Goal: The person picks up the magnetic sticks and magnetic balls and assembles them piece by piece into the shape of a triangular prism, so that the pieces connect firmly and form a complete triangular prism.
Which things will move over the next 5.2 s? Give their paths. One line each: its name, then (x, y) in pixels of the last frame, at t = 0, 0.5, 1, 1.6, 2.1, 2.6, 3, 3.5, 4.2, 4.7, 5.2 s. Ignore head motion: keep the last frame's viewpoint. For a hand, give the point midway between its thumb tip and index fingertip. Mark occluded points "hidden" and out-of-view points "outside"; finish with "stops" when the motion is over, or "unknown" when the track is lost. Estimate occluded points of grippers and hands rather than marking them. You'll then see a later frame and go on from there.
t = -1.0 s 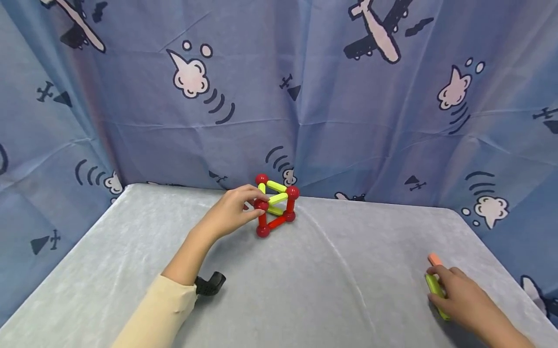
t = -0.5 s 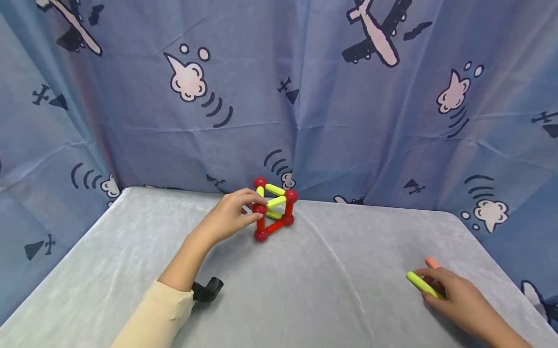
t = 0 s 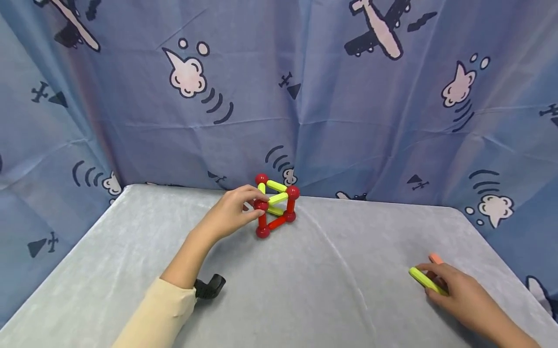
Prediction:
yellow-green magnetic stick: (426, 282) (386, 255) (312, 203) (286, 194) (281, 212) (280, 212) (282, 214) (278, 217) (283, 215) hidden hidden
right hand: (427, 278) (388, 254) (317, 204) (294, 198) (290, 214) (288, 214) (303, 203) (294, 217) (297, 211) (302, 208) (296, 211)

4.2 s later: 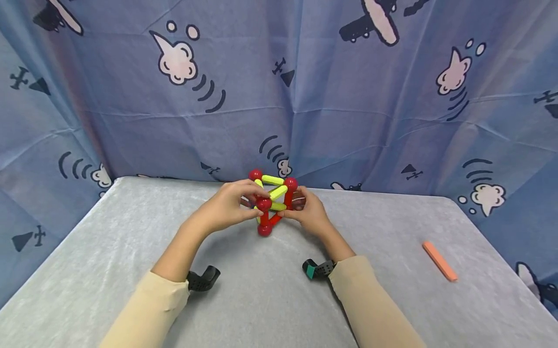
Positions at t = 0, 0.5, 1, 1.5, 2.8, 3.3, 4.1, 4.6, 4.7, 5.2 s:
orange magnetic stick: (439, 261) (439, 261) (439, 261) (439, 261) (439, 261) (438, 256) (343, 212) (277, 180) (275, 181) (273, 197)
left hand: (274, 206) (271, 193) (263, 193) stops
right hand: (292, 202) (297, 200) (291, 203) (301, 199) (427, 239) (437, 245) (346, 210) (289, 180) (283, 179) (275, 197)

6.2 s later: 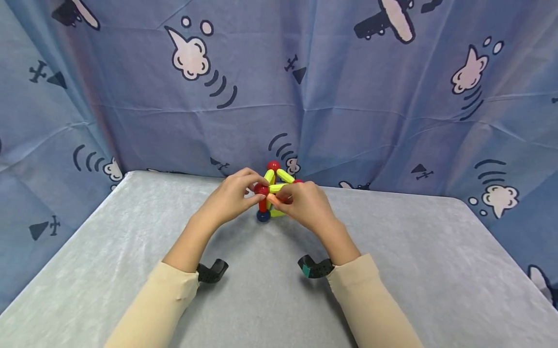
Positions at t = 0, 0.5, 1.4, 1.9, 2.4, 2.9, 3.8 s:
right hand: (283, 201) (298, 188) (298, 190) (299, 192) (301, 187) (304, 194) (299, 202)

